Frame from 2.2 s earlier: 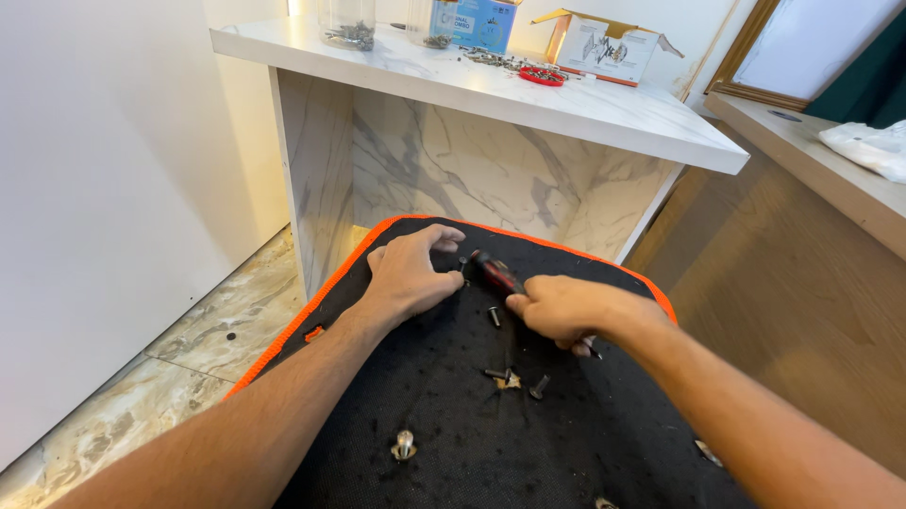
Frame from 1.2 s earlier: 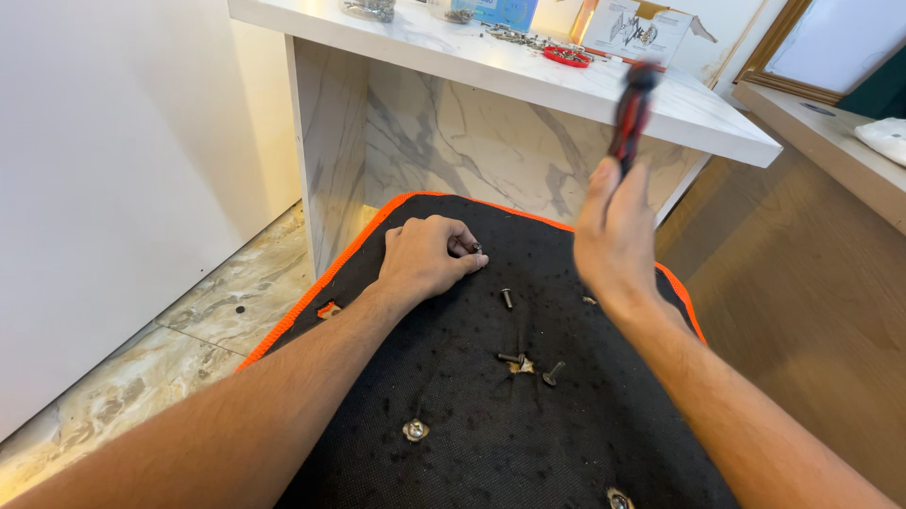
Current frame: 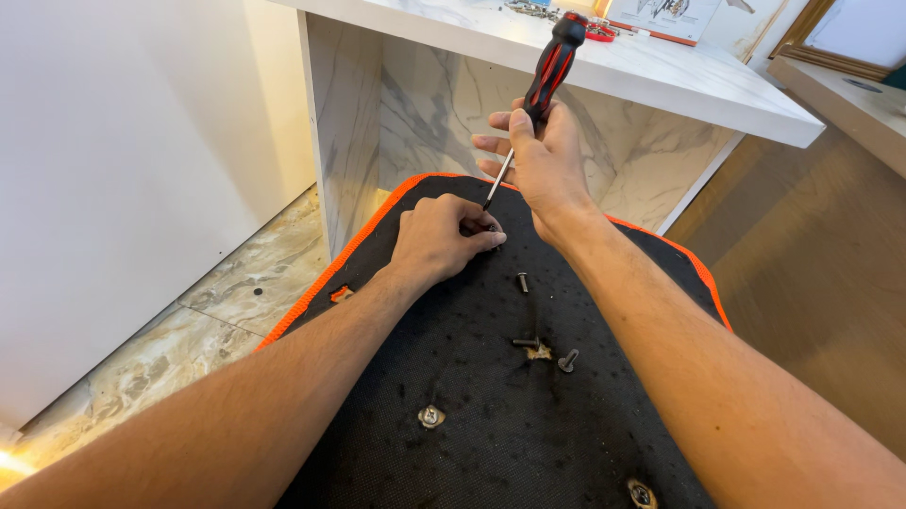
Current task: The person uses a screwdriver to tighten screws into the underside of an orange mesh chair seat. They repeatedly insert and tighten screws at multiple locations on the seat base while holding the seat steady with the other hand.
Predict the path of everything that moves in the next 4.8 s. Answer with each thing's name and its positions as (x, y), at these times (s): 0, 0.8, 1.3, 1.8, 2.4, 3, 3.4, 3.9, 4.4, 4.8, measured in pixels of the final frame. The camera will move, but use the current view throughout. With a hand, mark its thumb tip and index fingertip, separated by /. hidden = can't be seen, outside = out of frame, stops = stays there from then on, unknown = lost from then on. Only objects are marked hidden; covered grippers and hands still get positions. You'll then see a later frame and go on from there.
red and black screwdriver: (535, 113) (503, 131) (517, 123) (557, 116) (582, 124) (606, 134) (585, 135) (584, 142) (570, 141) (566, 138)
small metal screw: (484, 221) hidden hidden (485, 219) hidden hidden (530, 241) (532, 247) (534, 253) hidden
left hand: (499, 241)/(492, 234) (495, 235)/(490, 231) (502, 228)/(487, 226) (498, 228)/(488, 221) (523, 238)/(514, 230) (535, 249)/(529, 238) (535, 256)/(534, 247) (536, 257)/(530, 247) (535, 264)/(532, 252) (534, 264)/(529, 255)
right hand: (522, 113)/(520, 106) (490, 131)/(540, 34) (493, 119)/(546, 34) (542, 92)/(576, 25) (566, 101)/(606, 36) (586, 112)/(631, 44) (568, 137)/(595, 55) (567, 150)/(609, 60) (550, 144)/(580, 52) (544, 141)/(576, 52)

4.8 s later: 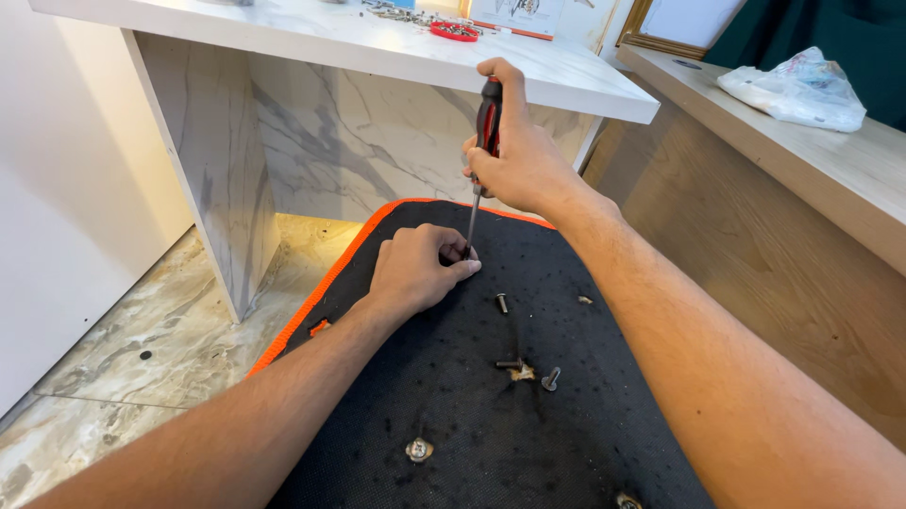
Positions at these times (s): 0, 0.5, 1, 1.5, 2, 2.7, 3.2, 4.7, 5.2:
right hand: (466, 152)/(482, 67) (466, 166)/(473, 71) (468, 154)/(494, 67) (470, 152)/(492, 66) (477, 150)/(507, 68) (469, 146)/(504, 68) (472, 156)/(508, 74) (479, 156)/(507, 77) (460, 155)/(477, 74)

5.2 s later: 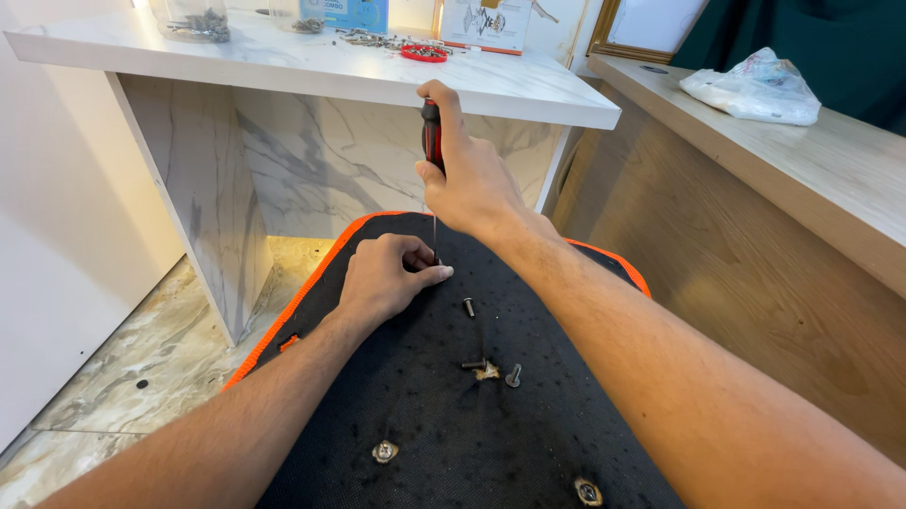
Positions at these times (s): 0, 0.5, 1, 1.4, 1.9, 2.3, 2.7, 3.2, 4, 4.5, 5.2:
right hand: (423, 168)/(431, 92) (432, 180)/(453, 98) (420, 181)/(445, 95) (415, 179)/(435, 98) (418, 174)/(443, 101) (416, 171)/(432, 97) (428, 184)/(449, 103) (423, 184)/(444, 98) (418, 170)/(427, 96) (427, 181)/(440, 98) (418, 178)/(429, 98)

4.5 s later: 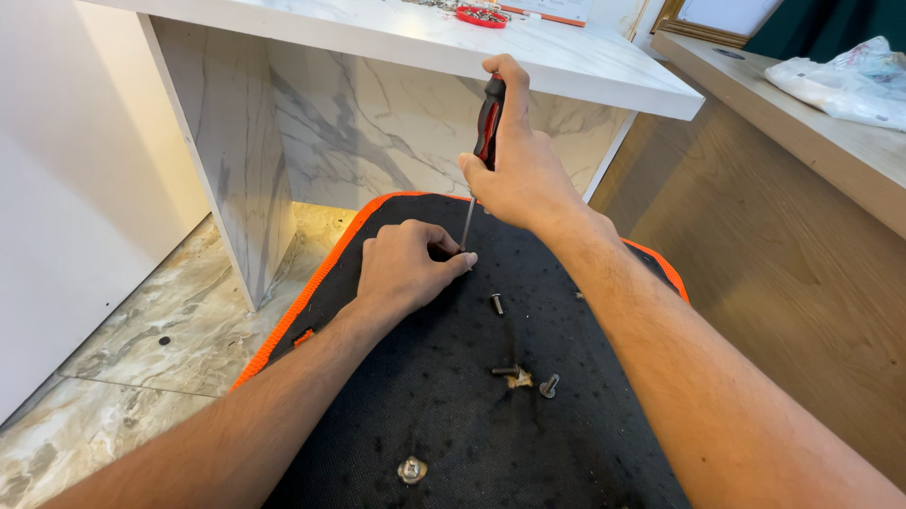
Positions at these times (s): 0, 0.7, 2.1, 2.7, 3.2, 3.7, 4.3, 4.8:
red and black screwdriver: (484, 150) (473, 144) (497, 151) (486, 150) (499, 143) (511, 139) (492, 143) (496, 148)
small metal screw: hidden hidden (457, 267) (457, 267) (457, 267) (470, 248) (473, 243) (478, 251)
left hand: (470, 262)/(452, 259) (468, 264)/(452, 257) (371, 59)/outside (375, 82)/(337, 6) (433, 168)/(404, 90) (474, 254)/(469, 248) (471, 260)/(472, 243) (471, 259)/(475, 243)
right hand: (466, 162)/(490, 67) (456, 158)/(478, 66) (479, 149)/(502, 67) (468, 154)/(491, 68) (482, 144)/(523, 66) (493, 129)/(537, 66) (518, 122)/(476, 132) (519, 105)/(475, 119)

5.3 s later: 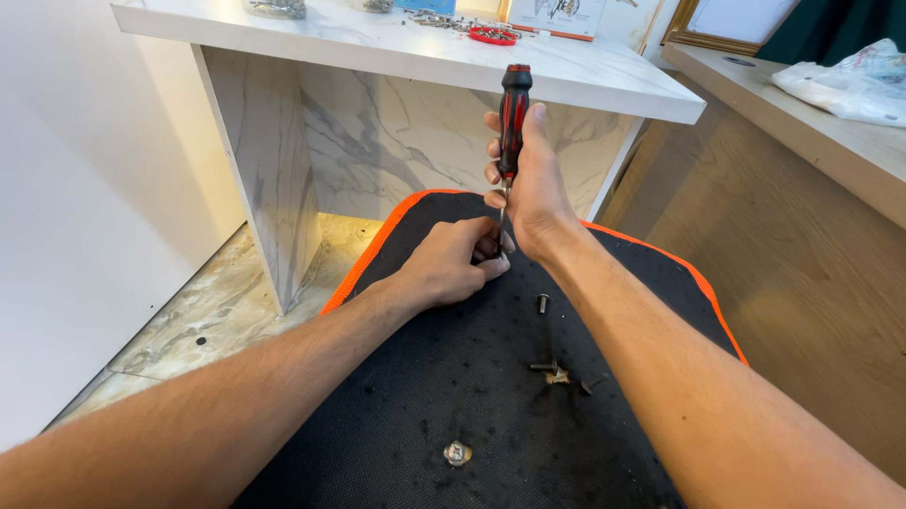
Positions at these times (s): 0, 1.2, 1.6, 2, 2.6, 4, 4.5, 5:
red and black screwdriver: (510, 156) (516, 141) (523, 147) (523, 141) (519, 156) (521, 146) stops
right hand: (528, 109)/(491, 127) (515, 122)/(495, 136) (517, 121)/(506, 138) (514, 127)/(508, 136) (533, 133)/(501, 136) (501, 144)/(531, 69) stops

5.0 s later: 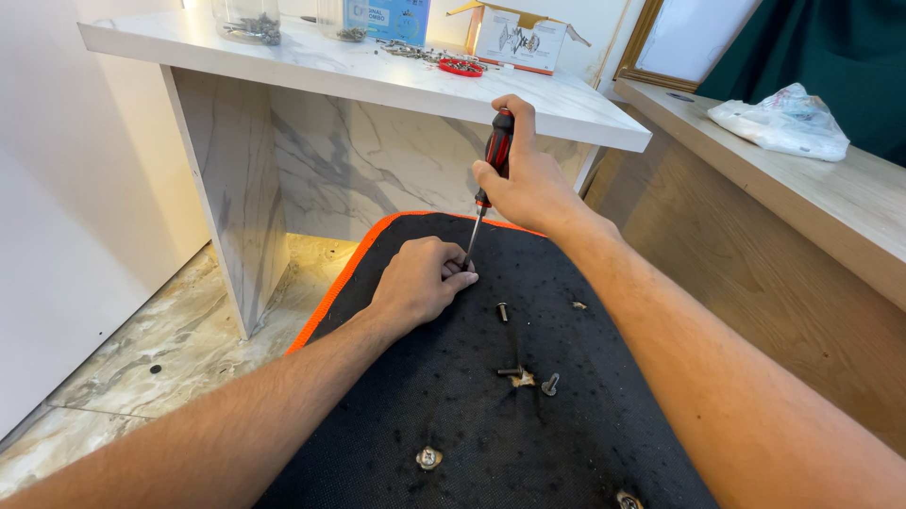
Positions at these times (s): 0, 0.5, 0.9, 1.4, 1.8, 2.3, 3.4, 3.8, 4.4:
red and black screwdriver: (494, 167) (484, 167) (480, 166) (492, 167) (471, 170) (480, 166) (494, 170) (485, 171) (488, 176)
right hand: (472, 171)/(498, 103) (470, 166)/(492, 97) (471, 175)/(485, 102) (479, 166)/(506, 98) (464, 177)/(474, 103) (468, 170)/(482, 102) (478, 176)/(505, 101) (466, 175)/(481, 100) (478, 195)/(488, 108)

